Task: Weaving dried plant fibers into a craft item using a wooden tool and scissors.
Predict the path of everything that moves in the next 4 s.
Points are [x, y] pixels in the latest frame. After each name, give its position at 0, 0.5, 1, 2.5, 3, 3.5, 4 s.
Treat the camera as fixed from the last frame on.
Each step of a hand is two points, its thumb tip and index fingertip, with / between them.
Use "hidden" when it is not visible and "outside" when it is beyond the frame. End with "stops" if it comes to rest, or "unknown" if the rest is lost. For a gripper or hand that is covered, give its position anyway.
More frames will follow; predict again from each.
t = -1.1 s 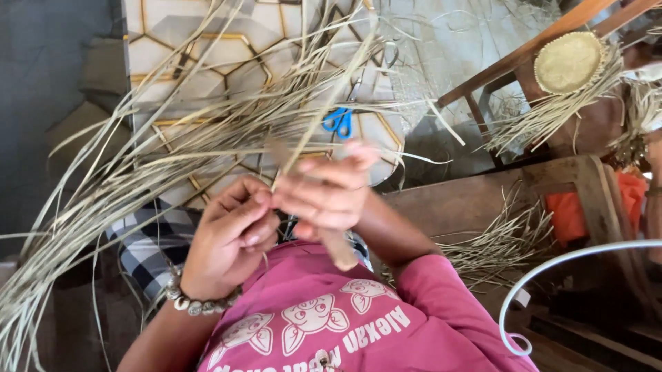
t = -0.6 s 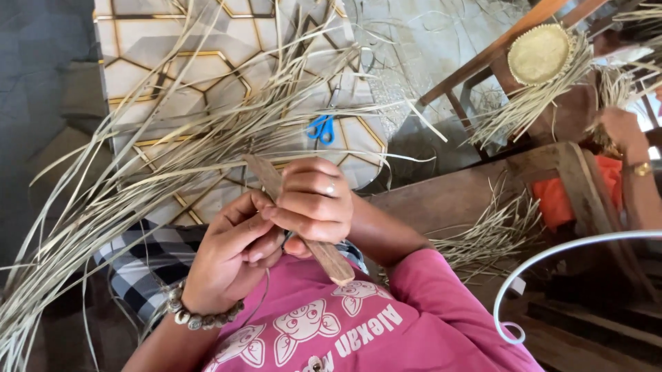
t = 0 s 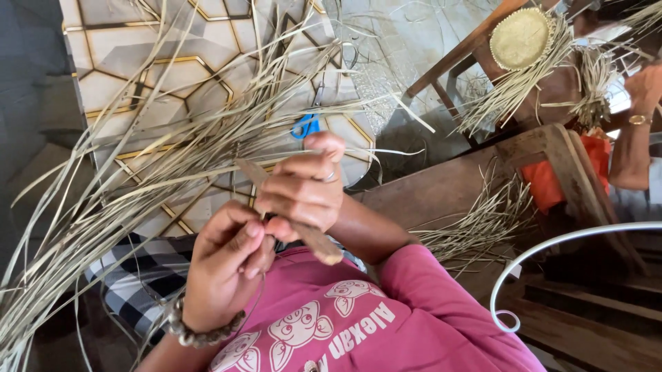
flat wooden tool: [290, 212] [407, 97] [431, 99] [423, 163] [403, 236] [322, 266] [294, 264]
single dried fiber strip: [261, 217] [237, 218] [192, 189] [211, 181] [107, 276] [207, 363] [289, 305]
left hand: [257, 233]/[260, 235] [154, 322]/[167, 300] [125, 273]/[125, 278] outside [180, 273]/[183, 266] [252, 326]/[267, 313] [272, 325]/[292, 321]
right hand: [281, 227]/[261, 202] [435, 78]/[422, 74] [452, 74]/[446, 82] [446, 111]/[449, 101] [379, 226]/[368, 205] [298, 295]/[278, 286] [277, 275]/[281, 292]

